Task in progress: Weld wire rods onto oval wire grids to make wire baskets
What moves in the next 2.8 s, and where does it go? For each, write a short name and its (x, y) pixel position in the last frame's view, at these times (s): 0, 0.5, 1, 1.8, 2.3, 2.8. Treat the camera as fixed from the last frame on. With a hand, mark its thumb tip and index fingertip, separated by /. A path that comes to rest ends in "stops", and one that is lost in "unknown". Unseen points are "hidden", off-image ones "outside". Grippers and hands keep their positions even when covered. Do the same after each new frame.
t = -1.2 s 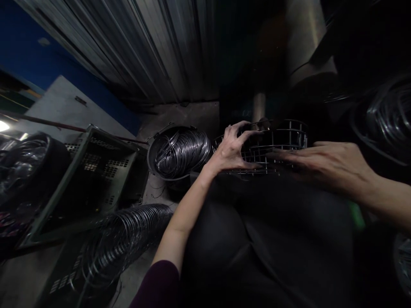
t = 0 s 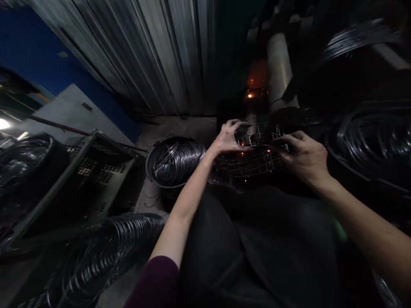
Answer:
oval wire basket: (252, 151) (253, 148) (253, 168) (267, 169) (264, 160) (262, 163)
oval wire jig frame: (252, 158) (254, 155) (256, 175) (266, 177) (264, 168) (260, 172)
left hand: (250, 152)/(248, 127) (233, 162)/(223, 129) (234, 181)/(232, 155) (257, 188)/(254, 158) (253, 176)/(252, 146) (252, 172)/(251, 144)

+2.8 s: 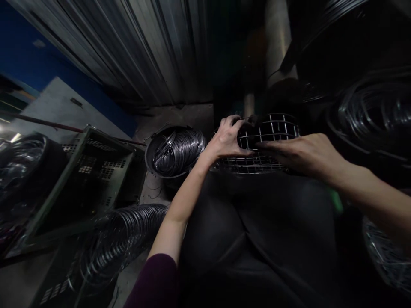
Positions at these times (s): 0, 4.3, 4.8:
oval wire basket: (260, 143) (248, 164) (259, 162)
oval wire jig frame: (259, 151) (250, 171) (259, 167)
left hand: (250, 153)/(249, 124) (240, 186)/(233, 156) (246, 183)/(246, 152)

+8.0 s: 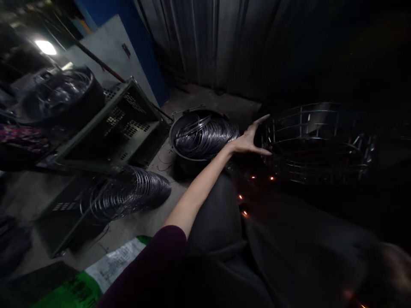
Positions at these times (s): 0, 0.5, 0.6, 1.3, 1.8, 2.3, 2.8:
oval wire basket: (316, 143) (293, 150) (291, 152) (301, 174) (315, 166) (304, 166) (305, 157)
oval wire jig frame: (316, 152) (293, 161) (290, 161) (295, 181) (308, 173) (297, 173) (300, 164)
short wire rod: hidden (339, 213) (328, 195) (306, 170) (325, 159) (325, 153) (324, 142)
left hand: (268, 154)/(268, 115) (275, 164)/(281, 121) (273, 167)/(281, 124) (279, 193)/(294, 157) (293, 183)/(312, 143) (294, 176)/(314, 139) (298, 159)/(316, 123)

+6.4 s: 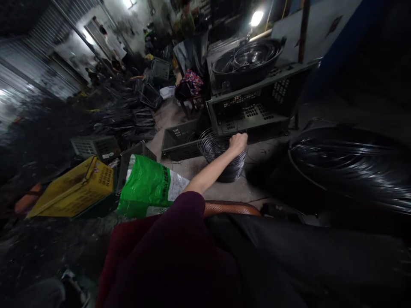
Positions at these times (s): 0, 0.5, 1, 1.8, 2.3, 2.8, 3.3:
left hand: (243, 140)/(243, 140) (268, 149)/(263, 137) outside/(410, 220) outside outside outside outside

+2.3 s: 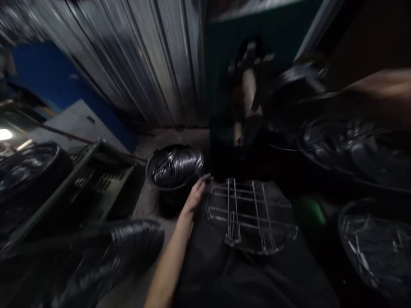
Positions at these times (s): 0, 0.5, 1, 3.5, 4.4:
oval wire grid: (281, 142) (253, 208) (255, 214) (253, 210) (253, 210)
oval wire ring: hidden hidden hidden (143, 145) (259, 213)
left hand: (209, 183)/(213, 175) (212, 189)/(212, 182) (214, 195)/(214, 186) (140, 149)/(136, 148) (267, 252)/(273, 247)

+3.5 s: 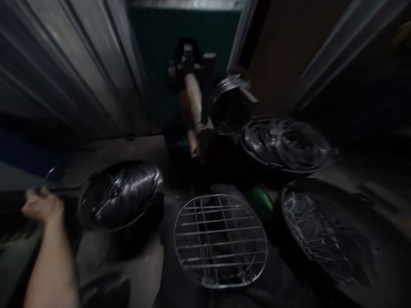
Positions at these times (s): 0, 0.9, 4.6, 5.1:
oval wire jig frame: (222, 245) (222, 245) (209, 202) (204, 212)
oval wire grid: (220, 239) (220, 239) (210, 200) (205, 212)
oval wire ring: (57, 178) (228, 233) (214, 191) (207, 202)
left hand: (51, 186)/(43, 186) (245, 284)/(249, 273) (194, 210)/(191, 175) (209, 209)/(206, 179)

